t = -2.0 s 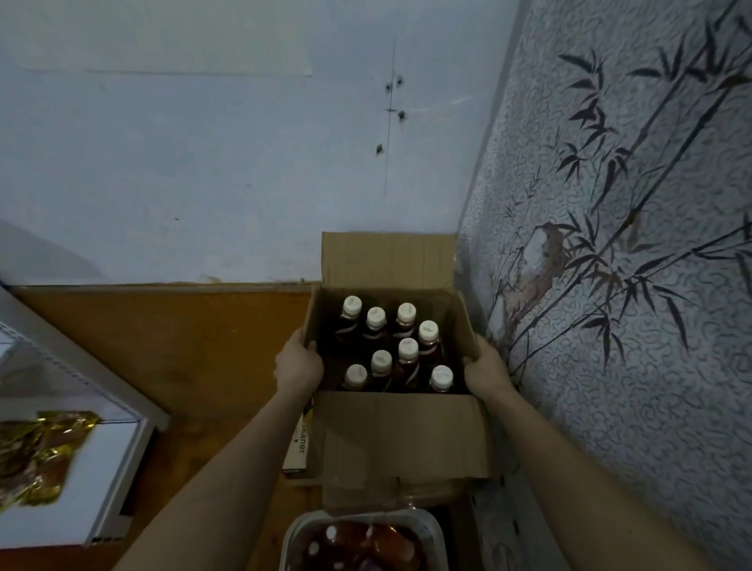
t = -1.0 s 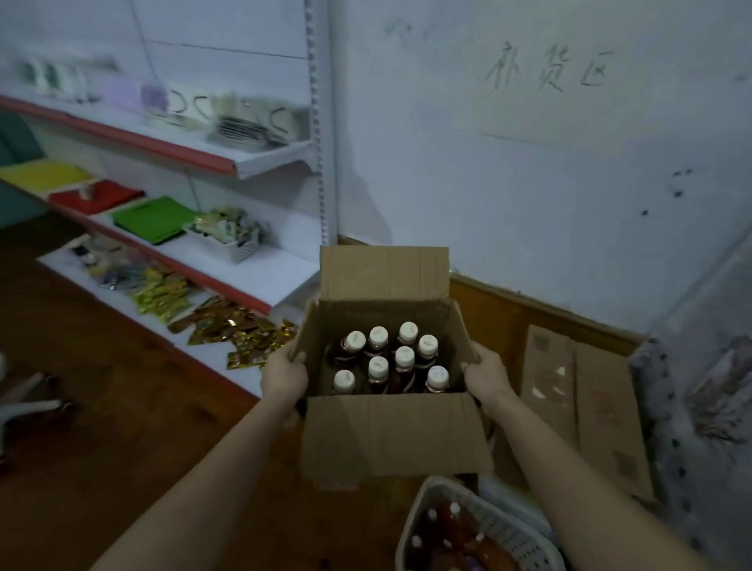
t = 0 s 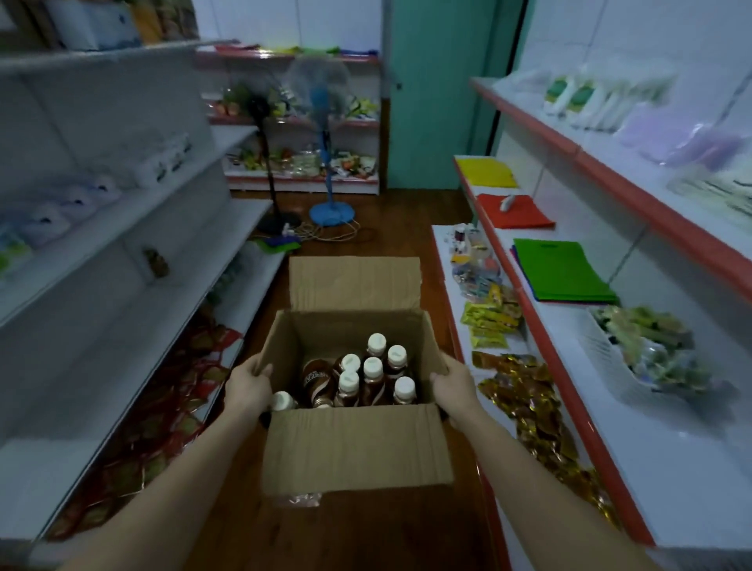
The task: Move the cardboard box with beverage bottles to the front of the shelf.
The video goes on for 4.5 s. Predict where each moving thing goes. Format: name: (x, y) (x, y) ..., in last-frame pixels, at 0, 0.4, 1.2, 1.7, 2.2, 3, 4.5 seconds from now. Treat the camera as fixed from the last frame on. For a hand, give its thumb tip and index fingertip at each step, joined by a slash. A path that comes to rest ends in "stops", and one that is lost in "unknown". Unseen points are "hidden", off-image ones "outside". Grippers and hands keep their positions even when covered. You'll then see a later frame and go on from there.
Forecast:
open cardboard box: (354, 377) (331, 285) (311, 209) (286, 202) (268, 205) (276, 260) (276, 302)
left hand: (267, 367)/(269, 358) (267, 286)/(267, 281) (269, 212)/(267, 211) (249, 211)/(249, 213) (238, 217)/(235, 218) (262, 278)/(258, 280) (269, 316)/(266, 319)
right hand: (427, 370)/(416, 363) (384, 275)/(373, 269) (345, 200)/(337, 193) (314, 191)/(307, 186) (291, 193)/(284, 192) (285, 249)/(280, 245) (284, 288)/(279, 290)

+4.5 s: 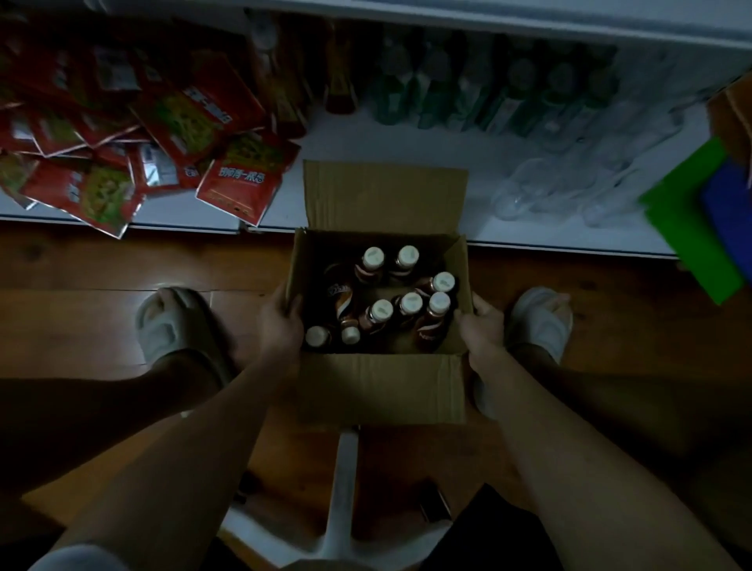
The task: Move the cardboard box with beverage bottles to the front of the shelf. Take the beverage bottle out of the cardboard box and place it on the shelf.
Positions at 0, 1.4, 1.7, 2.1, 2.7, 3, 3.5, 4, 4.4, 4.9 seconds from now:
open cardboard box: (381, 300) (388, 261) stops
Nescafe coffee bottle: (342, 301) (328, 293) (326, 278) (314, 231) outside outside outside outside outside outside
Nescafe coffee bottle: (371, 320) (379, 309) (387, 284) (411, 248) (460, 4) outside outside outside outside outside
left hand: (297, 297)/(300, 285) (339, 285)/(324, 269) (334, 259)/(312, 241) (315, 177)/(309, 162) outside unknown
right hand: (456, 314)/(455, 293) (372, 311)/(373, 293) (387, 274)/(392, 256) (412, 189)/(430, 173) outside unknown

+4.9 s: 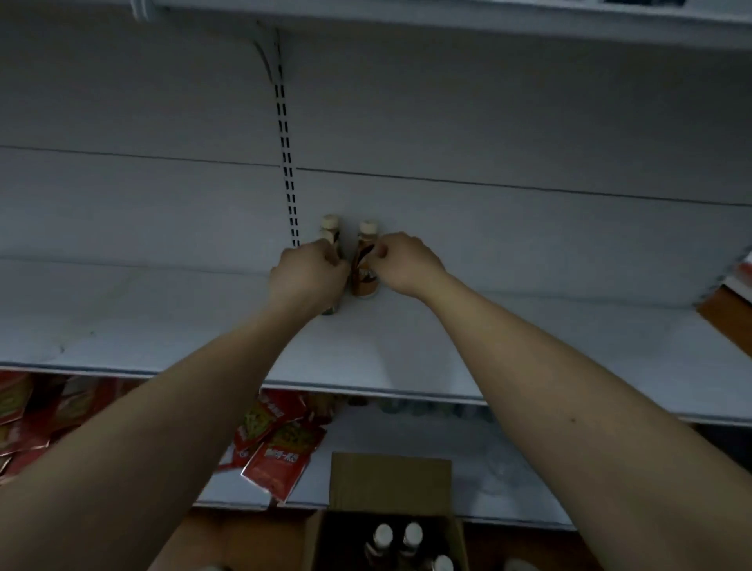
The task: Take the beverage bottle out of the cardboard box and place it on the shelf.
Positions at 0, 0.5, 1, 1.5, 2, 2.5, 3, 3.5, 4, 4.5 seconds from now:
Nescafe coffee bottle: outside outside outside outside outside outside (357, 550) (361, 489) (375, 408) (377, 320)
Nescafe coffee bottle: outside outside outside outside outside outside (438, 564) (443, 493) (443, 412) (428, 325)
left hand: (339, 264)/(335, 268) (358, 395)/(358, 393) (369, 549)/(371, 539) outside outside outside/(349, 567) (364, 515)/(356, 491) (364, 436)/(362, 416) (381, 353)/(385, 331) (383, 271)/(386, 259)
right hand: (369, 254)/(376, 266) (378, 373)/(391, 385) (391, 506)/(397, 510) outside/(410, 566) outside outside (430, 515)/(438, 505) (440, 443)/(448, 427) (445, 359)/(448, 351) (426, 280)/(429, 276)

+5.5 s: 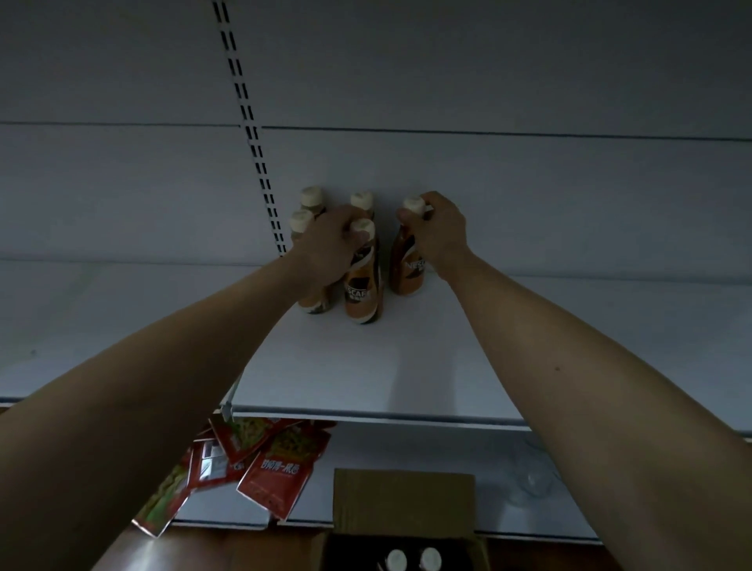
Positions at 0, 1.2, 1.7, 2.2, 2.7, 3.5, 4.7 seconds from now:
Nescafe coffee bottle: (409, 251) (405, 228) stops
Nescafe coffee bottle: (395, 562) (395, 562) (395, 562) (395, 562) (391, 564) (385, 567) (403, 533)
Nescafe coffee bottle: (430, 560) (430, 560) (430, 560) (430, 560) (430, 565) outside (514, 543)
left hand: (362, 230)/(366, 224) (388, 271)/(373, 277) (392, 435)/(398, 421) (378, 552)/(384, 534) outside/(391, 546) outside/(390, 551) (419, 513)/(405, 477)
right hand: (401, 211)/(411, 214) (431, 249)/(446, 283) (426, 424)/(433, 453) (431, 531)/(436, 538) outside/(430, 545) outside/(428, 556) (528, 511)/(532, 487)

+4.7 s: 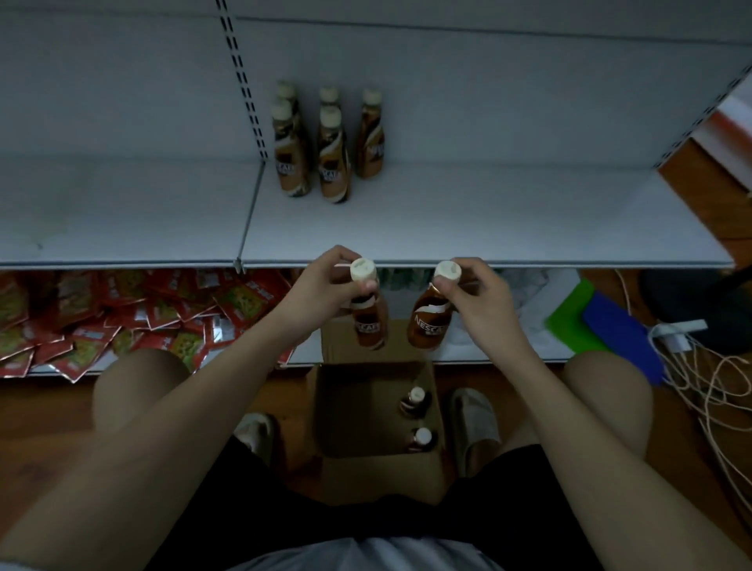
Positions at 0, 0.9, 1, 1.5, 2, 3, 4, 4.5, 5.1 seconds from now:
Nescafe coffee bottle: (368, 310) (382, 160) (382, 161) (377, 158) (376, 157) (376, 150) stops
Nescafe coffee bottle: (434, 310) (430, 148) (428, 143) (407, 142) (404, 134) stops
Nescafe coffee bottle: (421, 441) (421, 441) (421, 441) (421, 441) (421, 441) (421, 441) (421, 441) (426, 437) (405, 412)
Nescafe coffee bottle: (414, 403) (414, 403) (414, 403) (414, 403) (414, 403) (414, 403) (411, 397) (412, 404) (421, 377)
left hand: (375, 282)/(367, 270) (394, 124)/(383, 128) (393, 126)/(382, 128) (383, 125)/(373, 127) (383, 119)/(370, 119) (401, 190)/(389, 207) (419, 423)/(417, 413) (429, 443)/(431, 428) (408, 413)/(406, 396)
right hand: (438, 279)/(442, 269) (431, 100)/(435, 102) (429, 98)/(431, 100) (410, 104)/(411, 110) (415, 123)/(426, 115) (431, 179)/(444, 206) (415, 395)/(409, 378) (423, 399)/(410, 395) (425, 379)/(419, 360)

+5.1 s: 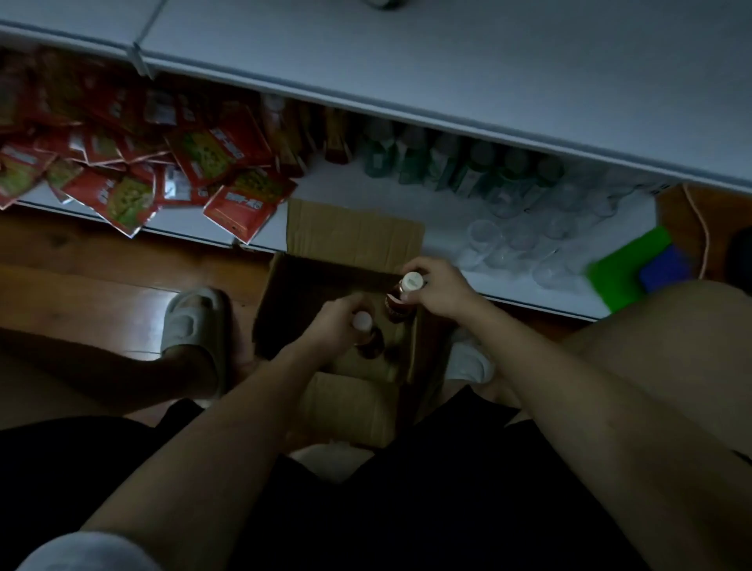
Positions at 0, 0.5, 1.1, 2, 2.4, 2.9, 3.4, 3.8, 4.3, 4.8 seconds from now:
Nescafe coffee bottle: (367, 334) (335, 259) (361, 143) outside outside outside outside outside outside outside
Nescafe coffee bottle: (403, 298) (411, 263) (461, 166) outside outside outside outside outside outside outside
left hand: (369, 336)/(372, 316) (339, 234)/(328, 207) (370, 55)/(378, 15) outside outside outside outside outside outside outside
right hand: (401, 300)/(402, 275) (417, 226)/(419, 206) (495, 65)/(491, 37) outside outside outside outside outside outside outside

